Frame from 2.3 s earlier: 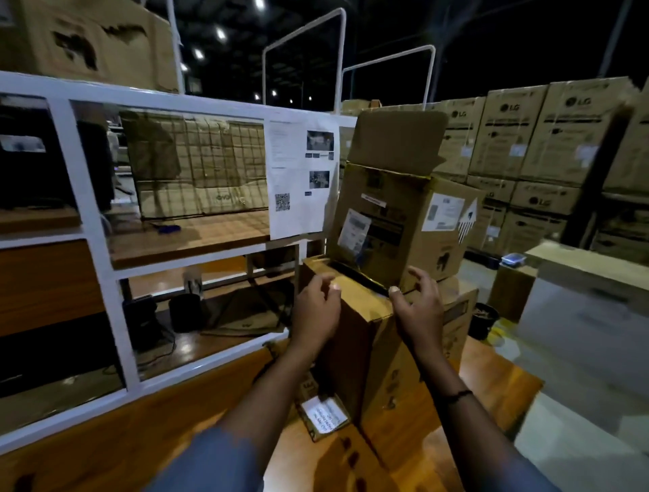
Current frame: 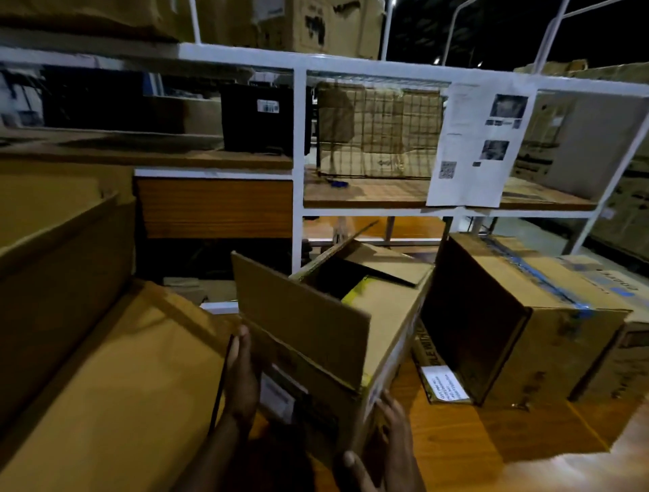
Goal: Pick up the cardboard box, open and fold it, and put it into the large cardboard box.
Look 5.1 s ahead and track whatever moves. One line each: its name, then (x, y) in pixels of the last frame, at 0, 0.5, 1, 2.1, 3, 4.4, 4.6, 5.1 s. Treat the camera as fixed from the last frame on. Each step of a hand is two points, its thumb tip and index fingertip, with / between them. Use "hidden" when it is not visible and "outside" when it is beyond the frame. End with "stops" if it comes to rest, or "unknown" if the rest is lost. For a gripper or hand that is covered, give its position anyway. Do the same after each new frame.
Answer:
cardboard box with yellow tape: hidden (384, 345) (380, 354) (341, 352) (348, 366) (362, 360) (362, 360) (348, 352)

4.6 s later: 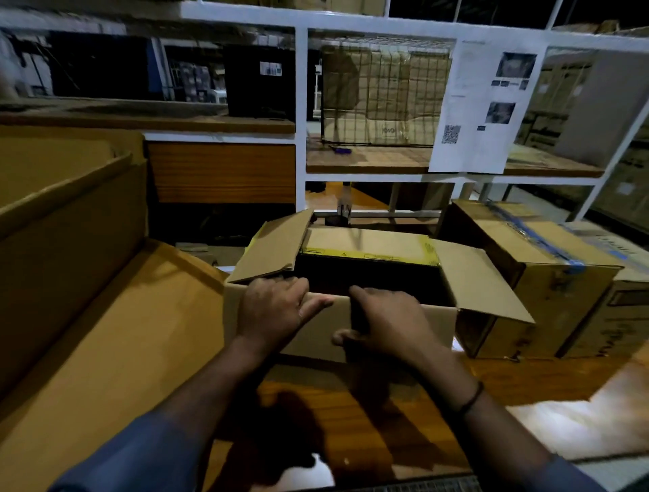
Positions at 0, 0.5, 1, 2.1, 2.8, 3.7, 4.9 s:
cardboard box with yellow tape: (355, 302) (342, 294) (337, 293) (333, 291) (325, 310) (305, 308) (340, 317)
left hand: (326, 295)/(301, 302) (285, 265)/(265, 243) (259, 307)/(279, 288) (284, 275)/(258, 248) (265, 289)/(219, 274) (350, 418)/(312, 325) (226, 365)/(215, 338)
right hand: (335, 334)/(347, 298) (357, 286)/(372, 301) (382, 256)/(386, 270) (325, 354)/(325, 321) (326, 388)/(352, 360) (305, 329)/(311, 345) (337, 431)/(318, 330)

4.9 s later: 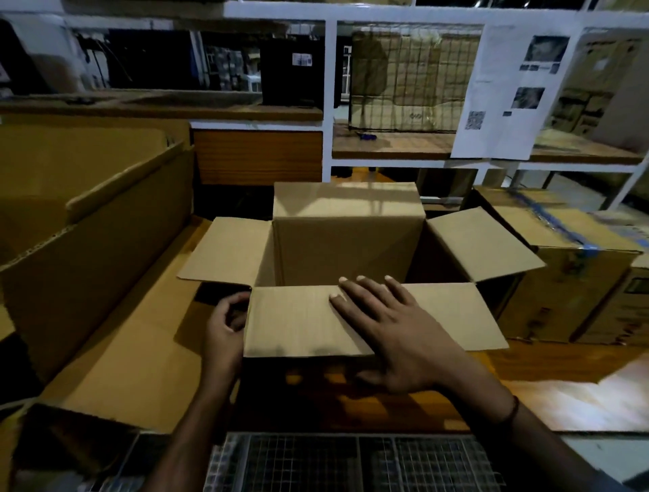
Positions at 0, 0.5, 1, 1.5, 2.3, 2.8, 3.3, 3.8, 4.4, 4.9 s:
cardboard box with yellow tape: (355, 284) (351, 279) (360, 277) (356, 274) (272, 247) (247, 181) outside hidden outside outside
left hand: (259, 319)/(250, 297) (264, 295)/(243, 279) (293, 315)/(271, 257) (285, 312)/(263, 254) (272, 299)/(245, 239) (287, 245)/(248, 172) outside outside outside outside
right hand: (347, 371)/(335, 292) (421, 258)/(461, 233) (396, 298)/(427, 265) (385, 299)/(416, 267) (361, 321)/(401, 285) (413, 278)/(478, 226) (443, 79)/outside outside outside outside

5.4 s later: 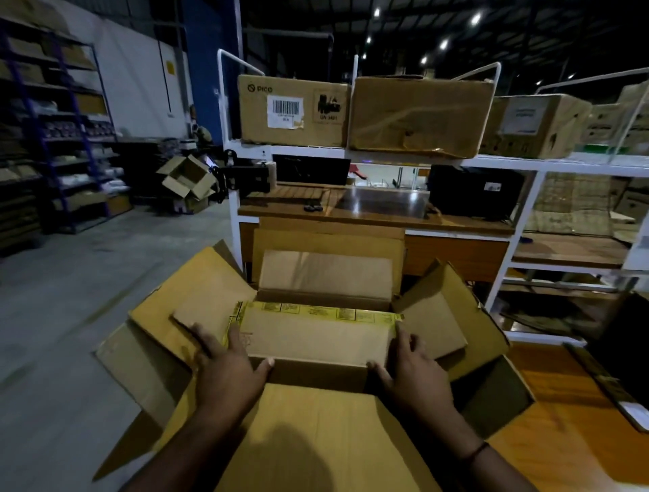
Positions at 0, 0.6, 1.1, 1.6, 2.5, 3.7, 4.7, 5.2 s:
cardboard box with yellow tape: (316, 330) (325, 333) (317, 345) (319, 344) (514, 281) stops
"Handle with care" cardboard box with blue tape: (624, 350) (624, 350) (624, 350) (624, 350) (624, 350) (624, 350) (643, 376) (619, 365)
left hand: (271, 355)/(233, 323) (298, 331)/(267, 355) (306, 400)/(292, 357) (290, 363)/(267, 349) outside outside outside outside
right hand: (370, 360)/(400, 316) (398, 345)/(398, 372) (356, 386)/(386, 351) (378, 389)/(400, 362) outside outside outside outside

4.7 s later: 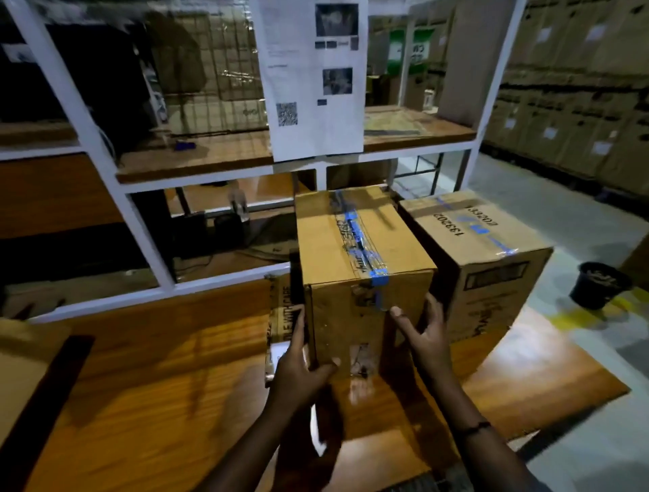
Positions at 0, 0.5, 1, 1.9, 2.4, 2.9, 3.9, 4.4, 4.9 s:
"Handle with care" cardboard box with blue tape: (360, 284) (310, 288) (238, 279) (215, 314) (231, 315) (234, 331) (214, 355) (198, 348) (203, 353)
left hand: (339, 358)/(301, 310) (249, 380)/(223, 315) (123, 378)/(68, 248) (113, 204)/(105, 195) (190, 309)/(199, 299) (149, 320)/(137, 360) (92, 305)/(104, 342) (160, 366)/(156, 379) (155, 367)/(144, 384)
right hand: (388, 308)/(414, 284) (342, 367)/(367, 309) (245, 328)/(285, 261) (202, 365)/(233, 270) (200, 334)/(249, 294) (174, 360)/(169, 332) (156, 418)/(219, 391) (157, 380)/(240, 299) (296, 314)/(303, 294)

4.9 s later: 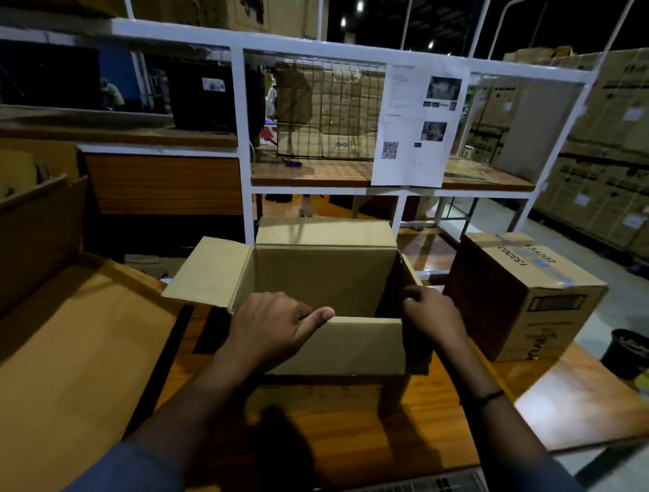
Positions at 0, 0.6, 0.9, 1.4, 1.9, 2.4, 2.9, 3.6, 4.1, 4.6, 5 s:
"Handle with care" cardboard box with blue tape: (324, 320) (324, 321) (323, 312) (316, 314) (297, 283) (242, 144) outside outside outside outside outside
left hand: (332, 308)/(296, 329) (173, 326)/(174, 310) (251, 337)/(231, 312) (263, 347)/(232, 286) (252, 306)/(211, 226) (183, 157)/(138, 14) outside outside outside outside outside
right hand: (406, 299)/(406, 287) (439, 358)/(461, 334) (362, 337)/(406, 301) (346, 357)/(391, 298) (326, 303)/(374, 240) (288, 147)/(358, 67) outside outside outside outside outside

